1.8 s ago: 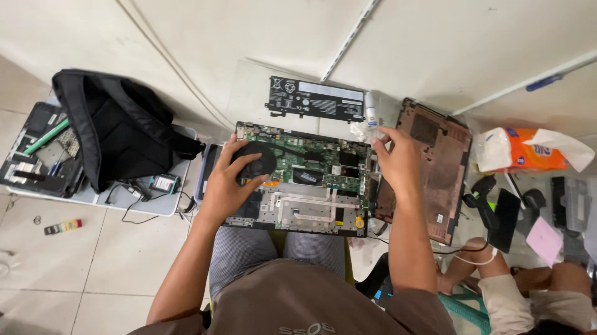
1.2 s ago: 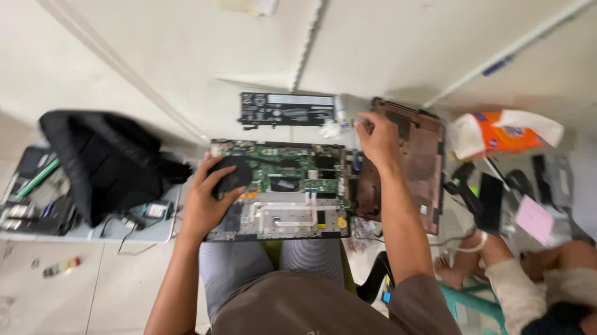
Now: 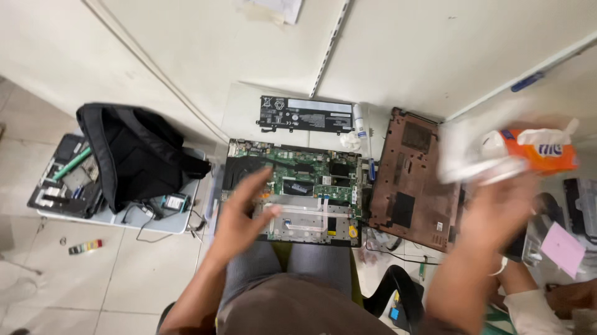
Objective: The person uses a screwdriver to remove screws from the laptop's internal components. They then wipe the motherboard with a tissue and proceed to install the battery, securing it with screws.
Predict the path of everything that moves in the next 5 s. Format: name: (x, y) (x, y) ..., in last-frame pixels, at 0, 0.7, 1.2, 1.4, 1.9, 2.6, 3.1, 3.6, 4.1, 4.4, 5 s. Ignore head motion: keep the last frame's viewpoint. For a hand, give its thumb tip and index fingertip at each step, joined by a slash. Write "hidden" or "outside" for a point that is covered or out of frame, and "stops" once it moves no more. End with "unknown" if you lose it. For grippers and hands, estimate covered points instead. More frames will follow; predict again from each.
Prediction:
white tissue: (476, 154) (294, 206) (297, 198) (295, 211) (321, 230) (329, 210) (340, 137) (338, 126) stops
blue-handled screwdriver: (371, 167) (371, 167) (371, 167) (371, 167) (371, 167) (371, 167) (371, 167) (371, 167) (371, 165) (369, 172) (402, 149)
left hand: (283, 210)/(273, 172) (297, 218)/(303, 224) (288, 200)/(302, 210) (296, 213)/(307, 208) (318, 244)/(315, 219) (282, 230)/(281, 214) (258, 189)/(247, 166) (261, 193)/(257, 172) (277, 190)/(274, 168) (276, 189)/(275, 165) (276, 189)/(267, 160)
right hand: (492, 160)/(499, 155) (295, 229)/(291, 215) (294, 240)/(321, 191) (295, 224)/(295, 212) (336, 226)/(327, 225) (331, 216)/(335, 219) (352, 142)/(352, 136) (312, 168)/(309, 164) (370, 169)/(379, 169) (378, 163)/(381, 167) (400, 155)/(404, 155)

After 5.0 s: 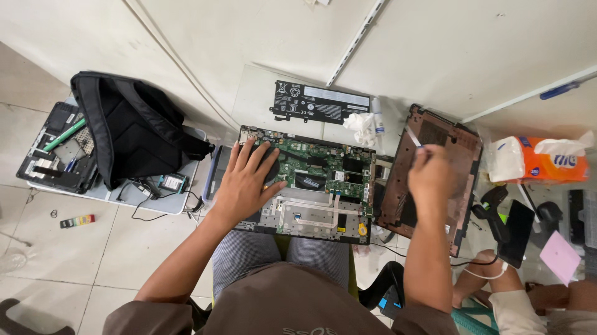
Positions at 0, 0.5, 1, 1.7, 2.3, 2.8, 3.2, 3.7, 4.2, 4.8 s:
blue-handled screwdriver: (421, 149) (351, 152) (329, 143) (324, 139) (313, 127) (293, 139) (293, 142) (294, 147) (295, 151) (321, 143)
left hand: (287, 183)/(279, 152) (285, 185)/(272, 148) (272, 183)/(251, 143) (272, 182)/(252, 145) (272, 182)/(252, 146) (272, 182)/(254, 146) (273, 183)/(256, 149) (273, 183)/(256, 148) (271, 179)/(256, 147) (279, 181)/(278, 168)
right hand: (417, 156)/(421, 155) (346, 154)/(344, 147) (327, 143)/(327, 139) (322, 141)/(324, 139) (309, 141)/(312, 142) (295, 148)/(305, 140) (283, 151)/(307, 143) (300, 154)/(303, 144) (304, 142)/(304, 129) (316, 143)/(318, 135)

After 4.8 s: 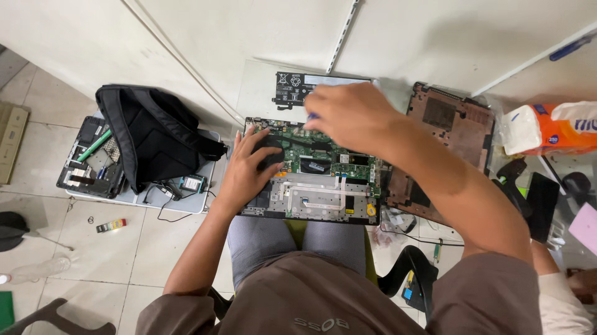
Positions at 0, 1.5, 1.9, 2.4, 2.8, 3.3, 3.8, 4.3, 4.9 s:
blue-handled screwdriver: (312, 118) hidden (381, 155) stops
left hand: (283, 165)/(281, 152) (285, 160)/(282, 159) (283, 157)/(279, 155) (284, 160)/(279, 157) (272, 170)/(273, 164) (272, 168)/(276, 162) stops
right hand: (310, 120)/(312, 113) (388, 147)/(391, 148) (297, 161)/(296, 157) (288, 161)/(292, 160) (286, 162)/(291, 161) (286, 157)/(292, 159) (287, 155)/(288, 157) (288, 157)/(294, 156) (286, 156)/(295, 160)

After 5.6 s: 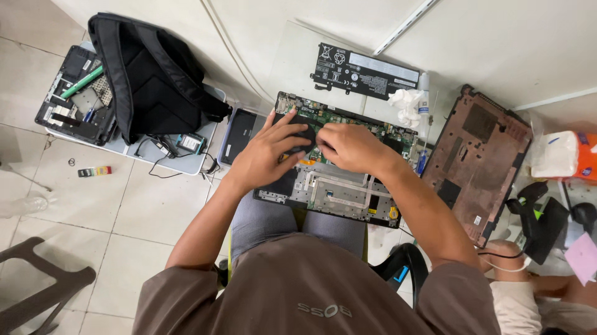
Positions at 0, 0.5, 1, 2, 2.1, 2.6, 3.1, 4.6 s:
left hand: (303, 153)/(307, 143) (266, 326)/(275, 302) outside/(293, 334) (306, 167)/(312, 152) (307, 165)/(311, 152) (310, 155)/(311, 150) stops
right hand: (321, 144)/(323, 148) (324, 151)/(317, 148) (325, 155)/(319, 150) (323, 152)/(320, 153) (323, 153)/(321, 153) (322, 154)/(321, 152) (321, 154)/(321, 154) (329, 154)/(323, 151)

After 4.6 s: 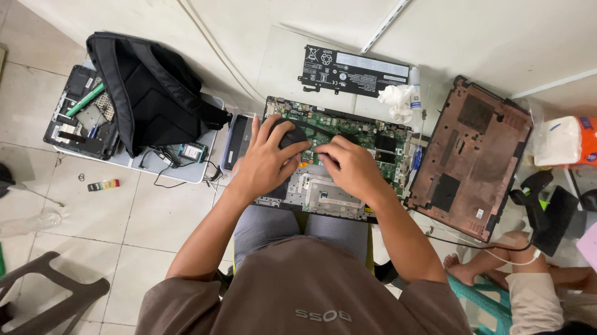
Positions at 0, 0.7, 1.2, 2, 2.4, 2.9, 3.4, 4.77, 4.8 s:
left hand: (300, 155)/(306, 147) (297, 155)/(304, 153) (300, 159)/(305, 156) (299, 158)/(308, 154) (296, 158)/(299, 150) (303, 172)/(318, 161) (302, 173)/(316, 162) (279, 173)/(271, 151) (278, 174)/(270, 151)
right hand: (322, 154)/(316, 152) (320, 159)/(312, 157) (319, 157)/(315, 154) (333, 164)/(328, 155) (400, 202)/(396, 194) (398, 213)/(393, 209) (404, 212)/(398, 209) (400, 216)/(397, 223) (397, 215)/(396, 223)

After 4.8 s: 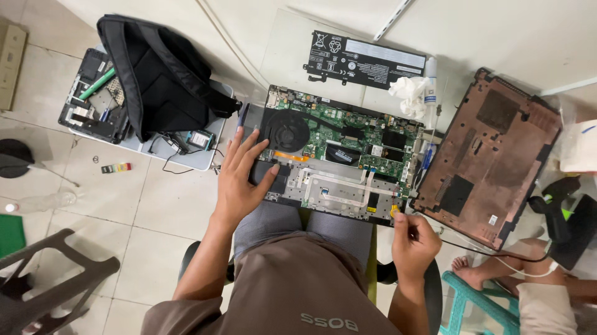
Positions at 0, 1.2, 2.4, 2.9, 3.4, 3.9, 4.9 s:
left hand: (275, 167)/(268, 143) (271, 167)/(263, 144) (272, 166)/(264, 142) (272, 167)/(265, 143) (288, 170)/(275, 140) (313, 177)/(293, 131) (311, 174)/(292, 130)
right hand: (400, 216)/(398, 225) (319, 168)/(311, 157) (319, 165)/(311, 155) (319, 168)/(311, 157) (392, 185)/(389, 178) (489, 228)/(508, 225) (527, 240)/(535, 231)

